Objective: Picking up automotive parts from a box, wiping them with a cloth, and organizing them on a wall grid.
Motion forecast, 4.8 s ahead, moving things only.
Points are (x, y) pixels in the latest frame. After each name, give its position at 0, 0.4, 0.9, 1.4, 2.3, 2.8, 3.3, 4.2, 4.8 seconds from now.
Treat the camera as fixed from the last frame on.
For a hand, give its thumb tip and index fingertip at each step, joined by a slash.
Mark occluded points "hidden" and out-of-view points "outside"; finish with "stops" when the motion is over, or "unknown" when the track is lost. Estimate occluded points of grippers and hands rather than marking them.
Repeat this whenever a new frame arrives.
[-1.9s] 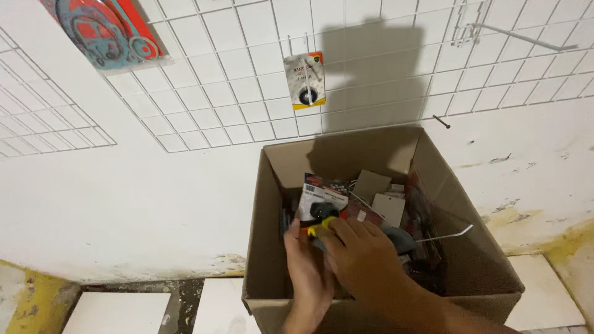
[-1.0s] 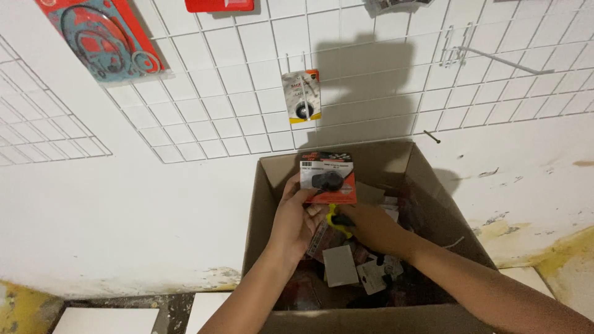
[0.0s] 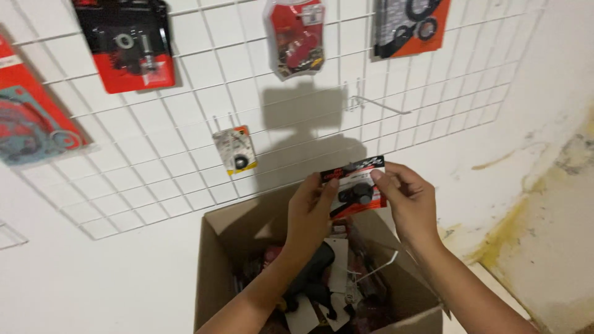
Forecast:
orange and white carded black part: (354, 188) (388, 175) (361, 186) (335, 195) (339, 189) (382, 170) (413, 137) (413, 134) (408, 134)
left hand: (333, 182)/(334, 178) (369, 160)/(365, 161) (355, 170)/(351, 162) (316, 173)/(314, 171) (324, 181)/(321, 175) (372, 156)/(375, 153) (402, 121)/(400, 121) (401, 115)/(404, 111) (396, 118)/(398, 114)
right hand: (374, 177)/(375, 168) (402, 160)/(412, 152) (378, 169)/(384, 163) (348, 177)/(345, 171) (352, 191)/(355, 159) (394, 155)/(395, 158) (428, 116)/(427, 122) (429, 115)/(432, 118) (423, 116)/(424, 120)

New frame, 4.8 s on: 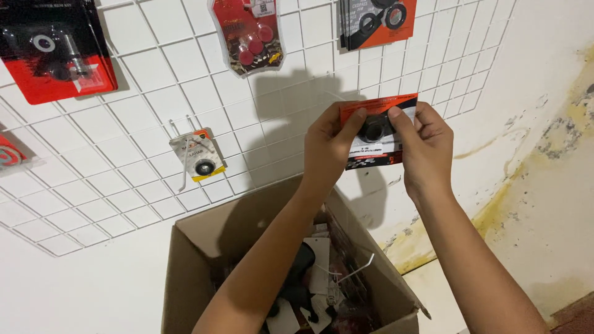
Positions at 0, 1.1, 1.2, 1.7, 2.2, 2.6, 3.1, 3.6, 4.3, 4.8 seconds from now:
orange and white carded black part: (378, 131) (376, 131) (377, 131) (377, 129) (373, 127) (376, 130) (381, 129) (375, 129) (377, 129) (360, 132)
left hand: (363, 114)/(365, 109) (363, 112)/(368, 117) (362, 109)/(366, 121) (360, 104)/(363, 134) (361, 101)/(359, 139) (366, 106)/(367, 133) (366, 106)/(375, 119) (359, 108)/(351, 87) (363, 101)/(374, 119) (357, 109)/(358, 108)
right hand: (393, 110)/(394, 114) (390, 108)/(395, 109) (391, 108)/(397, 109) (390, 103)/(395, 106) (387, 103)/(391, 107) (386, 110)/(394, 115) (388, 107)/(398, 115) (381, 106)/(394, 117) (383, 105)/(394, 114) (367, 112)/(373, 114)

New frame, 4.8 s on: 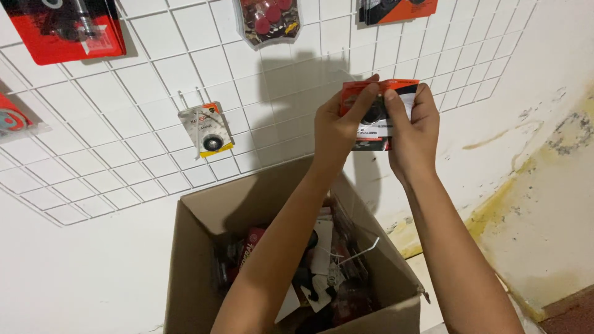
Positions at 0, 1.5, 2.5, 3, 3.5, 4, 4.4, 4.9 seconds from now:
orange and white carded black part: (378, 113) (373, 113) (339, 84) (335, 80) (329, 81) stops
gray and yellow cloth: (307, 260) (307, 260) (307, 260) (307, 260) (307, 260) (282, 254) (297, 259) (282, 237)
left hand: (377, 88)/(378, 88) (366, 89)/(371, 87) (323, 73)/(319, 74) (316, 82)/(314, 86) (296, 176)/(291, 171) (239, 259)/(237, 258) (251, 281)/(247, 275) (226, 237)/(225, 243)
right hand: (387, 93)/(393, 96) (374, 94)/(391, 97) (353, 63)/(361, 65) (354, 67)/(359, 64) (359, 125)/(367, 117) (255, 283)/(257, 277) (283, 259)/(282, 259) (279, 215)/(271, 203)

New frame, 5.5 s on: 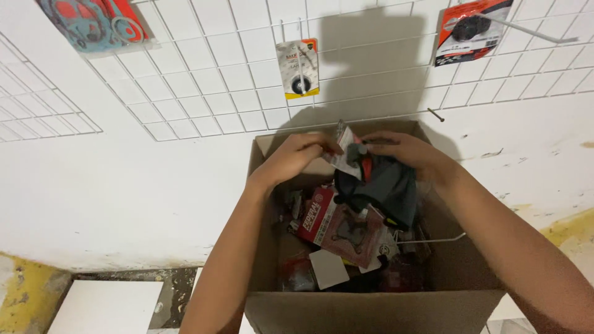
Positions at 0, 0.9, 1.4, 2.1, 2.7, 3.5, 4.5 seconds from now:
gray and yellow cloth: (381, 187) (392, 133) (369, 185) (363, 190) (374, 193) (379, 189) (411, 200)
orange and white carded black part: (346, 153) (342, 136) (341, 136) (344, 135) (350, 151) (351, 144) (306, 185)
left hand: (321, 147)/(342, 144) (327, 146)/(312, 127) (321, 140)/(318, 137) (336, 150)/(336, 141) (338, 160)/(341, 149) (327, 160)/(331, 149) (297, 180)/(296, 174)
right hand: (353, 152)/(355, 145) (422, 105)/(418, 93) (368, 125)/(362, 129) (373, 123)/(362, 130) (360, 144)/(359, 147) (376, 146)/(369, 135) (359, 227)/(361, 229)

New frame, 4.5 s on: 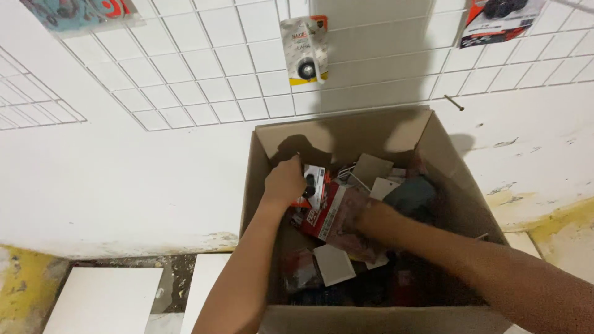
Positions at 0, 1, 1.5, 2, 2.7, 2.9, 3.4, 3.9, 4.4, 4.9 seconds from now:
gray and yellow cloth: (411, 197) (411, 197) (401, 216) (385, 219) (387, 219) (382, 215) (387, 153) (369, 169) (372, 177) (393, 178)
orange and white carded black part: (310, 187) (346, 204) stops
orange and white carded black part: hidden hidden (345, 180) (342, 179) (345, 177) (348, 164) (338, 158) (340, 173) (345, 170) (346, 165)
red brake pad package: (340, 219) (363, 228) (370, 235) stops
left hand: (297, 174)/(296, 167) (301, 206)/(304, 203) (327, 166)/(330, 154) (322, 173)/(319, 169) (328, 169)/(327, 166) (334, 163)/(330, 155) (329, 145)/(330, 136) (342, 156)/(341, 146) (352, 159)/(336, 138) (351, 157)/(351, 141)
right hand: (363, 221)/(364, 224) (376, 214)/(381, 212) (358, 193)/(363, 188) (353, 192)/(355, 196) (353, 193)/(353, 192) (348, 181)/(347, 177) (385, 139)/(383, 122) (365, 160)/(354, 141) (362, 155)/(357, 141) (382, 129)/(367, 121)

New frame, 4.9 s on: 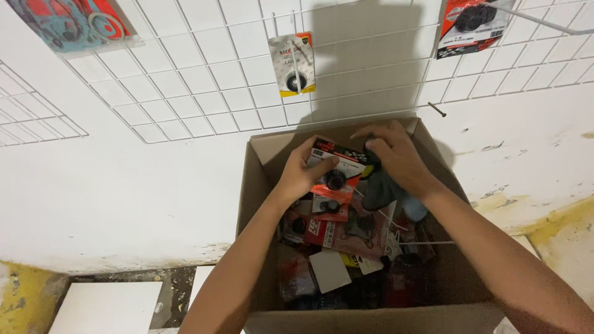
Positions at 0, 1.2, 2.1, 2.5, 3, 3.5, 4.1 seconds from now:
gray and yellow cloth: (381, 184) (368, 182) (370, 196) (367, 197) (377, 141) (394, 138) (374, 198)
orange and white carded black part: (336, 173) (336, 177) (341, 168) (342, 169) (337, 145) (326, 139) (336, 158)
left hand: (341, 164)/(340, 149) (334, 166)/(335, 152) (341, 154)/(338, 148) (347, 157)/(344, 143) (331, 150)/(339, 149) (322, 148)/(324, 159) (326, 145)/(324, 136)
right hand: (369, 137)/(355, 129) (350, 158)/(348, 151) (362, 133)/(355, 136) (360, 135)/(354, 141) (362, 143)/(365, 139) (349, 161)/(353, 163) (353, 151)/(355, 149)

